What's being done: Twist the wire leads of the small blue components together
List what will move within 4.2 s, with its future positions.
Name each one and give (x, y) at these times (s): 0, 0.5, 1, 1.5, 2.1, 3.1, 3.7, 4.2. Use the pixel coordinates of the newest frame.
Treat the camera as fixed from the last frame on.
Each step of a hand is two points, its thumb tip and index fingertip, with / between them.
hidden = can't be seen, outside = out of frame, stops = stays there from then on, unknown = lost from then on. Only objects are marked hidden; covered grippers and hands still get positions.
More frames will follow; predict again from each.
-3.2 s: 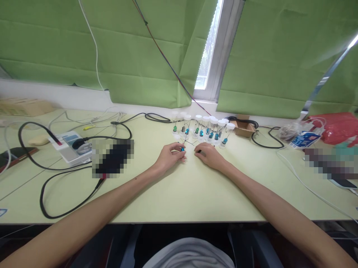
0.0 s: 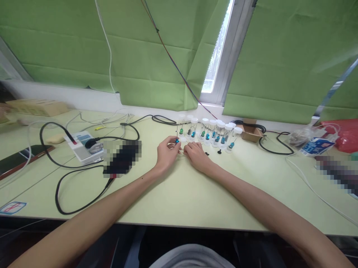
small blue component with wire leads: (177, 141) (184, 148) (191, 155) stops
left hand: (182, 142)/(180, 140) (191, 150)/(187, 148) (198, 158)/(196, 156) (198, 159)/(196, 156) (199, 159)/(197, 158) (199, 160)/(196, 159) stops
right hand: (185, 151)/(185, 154) (194, 150)/(193, 153) (195, 150)/(194, 153) (195, 152)/(195, 156) (195, 153)/(196, 157) (194, 153)/(195, 158) (196, 151)/(196, 156) (211, 141)/(209, 145)

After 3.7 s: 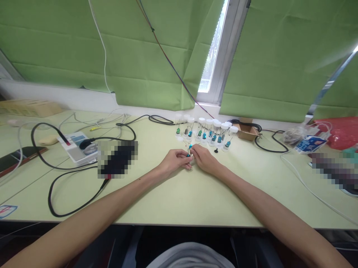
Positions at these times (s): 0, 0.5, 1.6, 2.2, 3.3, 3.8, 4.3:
right hand: (192, 150)/(192, 156) (207, 140)/(206, 144) (207, 151)/(203, 151) (204, 148)/(201, 150) (197, 143)/(200, 146) (194, 147)/(196, 149) (192, 150)/(194, 152)

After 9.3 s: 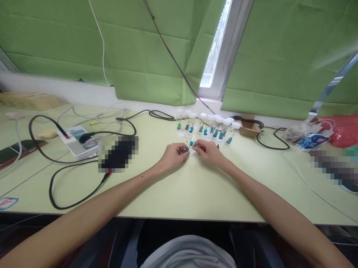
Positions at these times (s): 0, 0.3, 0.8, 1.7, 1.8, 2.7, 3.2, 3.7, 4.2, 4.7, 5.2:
left hand: (190, 153)/(190, 154) (191, 152)/(189, 152) (190, 151)/(188, 151) (189, 151)/(187, 152) (189, 151)/(187, 152) (189, 152)/(187, 153) (189, 150)/(187, 152) (190, 145)/(190, 148) (190, 145)/(189, 147) (192, 148)/(190, 148) (194, 149)/(192, 150)

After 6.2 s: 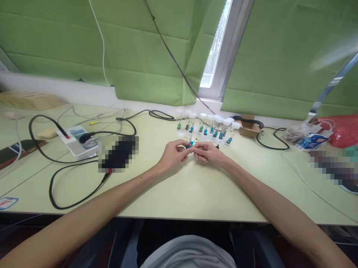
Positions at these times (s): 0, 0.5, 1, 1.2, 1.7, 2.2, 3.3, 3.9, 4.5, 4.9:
left hand: (196, 150)/(192, 149) (195, 147)/(192, 146) (191, 143)/(187, 146) (190, 144)/(185, 147) (192, 149)/(189, 148) (192, 151)/(187, 148) (192, 152)/(187, 151) (194, 149)/(193, 148) stops

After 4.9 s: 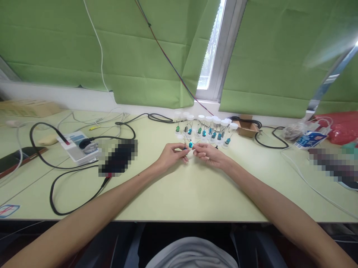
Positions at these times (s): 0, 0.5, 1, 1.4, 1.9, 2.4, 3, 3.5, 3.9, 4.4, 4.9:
right hand: (193, 146)/(194, 148) (196, 143)/(194, 143) (196, 143)/(194, 145) (196, 142)/(194, 146) (198, 140)/(195, 145) (197, 141)/(196, 144) (197, 141)/(197, 143) (195, 144)/(194, 147) stops

